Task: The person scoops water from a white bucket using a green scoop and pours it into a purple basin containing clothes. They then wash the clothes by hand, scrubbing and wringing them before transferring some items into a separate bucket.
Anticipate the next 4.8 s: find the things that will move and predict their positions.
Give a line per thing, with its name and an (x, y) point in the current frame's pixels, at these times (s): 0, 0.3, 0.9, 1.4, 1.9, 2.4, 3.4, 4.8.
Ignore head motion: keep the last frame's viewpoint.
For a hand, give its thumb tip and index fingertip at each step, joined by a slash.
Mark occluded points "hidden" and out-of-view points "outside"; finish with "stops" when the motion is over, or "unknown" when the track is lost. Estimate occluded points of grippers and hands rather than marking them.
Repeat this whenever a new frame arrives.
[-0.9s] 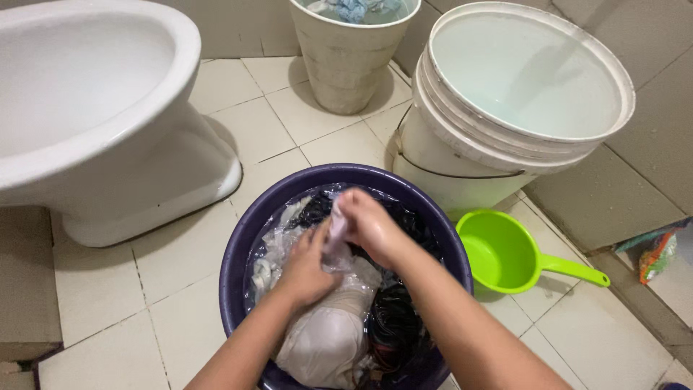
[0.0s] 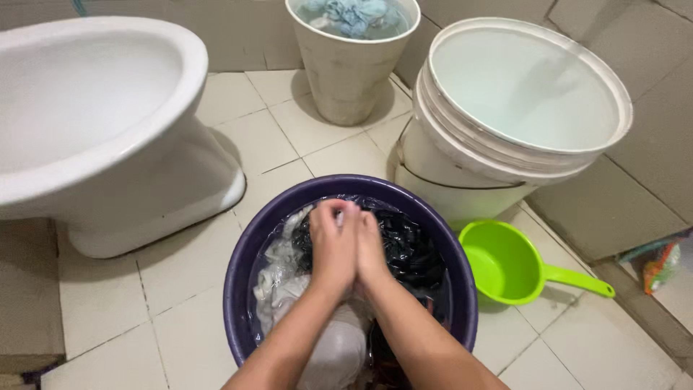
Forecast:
small pale pink garment: (340, 218) (332, 218) (327, 197) (322, 179) (368, 10) (357, 14) stops
cream floral-print underwear: hidden hidden hidden hidden hidden hidden (297, 233) (315, 199)
left hand: (351, 204)/(341, 200) (309, 195)/(329, 182) (313, 203)/(331, 210) (297, 152)/(313, 161) outside outside (290, 263)/(284, 257) (318, 157)/(308, 156)
right hand: (359, 202)/(351, 212) (335, 190)/(339, 184) (310, 198)/(314, 217) (326, 194)/(335, 154) (384, 8)/outside outside (311, 233)/(306, 229) (340, 167)/(338, 185)

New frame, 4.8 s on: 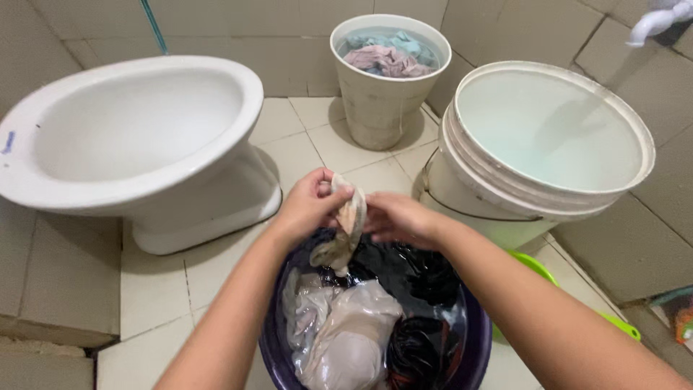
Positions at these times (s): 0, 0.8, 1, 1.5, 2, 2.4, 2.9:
cream floral-print underwear: (344, 225) (369, 248) (364, 251) (365, 263) (383, 230) (383, 238) (371, 260)
left hand: (348, 190)/(340, 188) (339, 294)/(329, 267) (335, 264)/(330, 264) (359, 259)/(363, 253) (349, 217)/(358, 223) (384, 240)/(386, 240) (354, 236)/(347, 251)
right hand: (366, 198)/(364, 213) (391, 216)/(387, 218) (394, 230)/(397, 224) (371, 246)/(366, 253) (431, 174)/(416, 181) (390, 225)/(379, 241) (371, 243)/(372, 239)

